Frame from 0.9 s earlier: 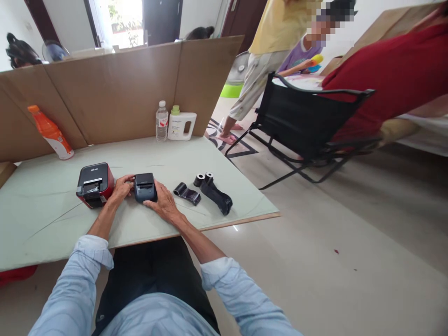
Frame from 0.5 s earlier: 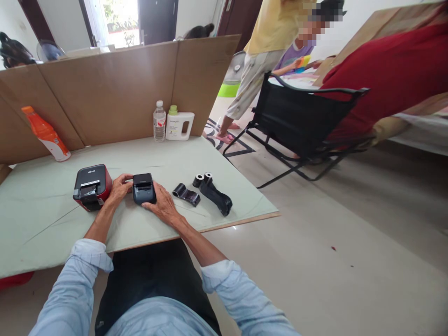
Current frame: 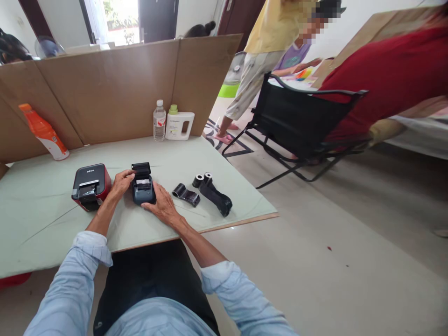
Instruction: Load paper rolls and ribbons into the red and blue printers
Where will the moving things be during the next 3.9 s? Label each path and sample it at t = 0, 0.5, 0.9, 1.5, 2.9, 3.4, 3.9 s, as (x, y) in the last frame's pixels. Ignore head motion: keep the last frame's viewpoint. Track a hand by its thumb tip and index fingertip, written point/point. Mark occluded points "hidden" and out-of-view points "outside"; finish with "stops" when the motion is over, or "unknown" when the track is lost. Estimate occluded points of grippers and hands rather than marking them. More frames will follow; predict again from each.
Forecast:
small white roll with dark printed strip: (143, 184) (143, 182) (144, 180) (139, 173) (180, 175) stops
left hand: (136, 175)/(136, 174) (138, 187)/(140, 184) (140, 179)/(142, 181) (142, 176)/(141, 175) (178, 181)/(181, 174) (170, 181)/(176, 171) (172, 195)/(185, 188)
right hand: (142, 204)/(150, 179) (146, 196)/(149, 179) (147, 185)/(144, 177) (144, 171)/(137, 172) (182, 199)/(183, 189) (186, 205)/(185, 195) (190, 204)/(186, 195)

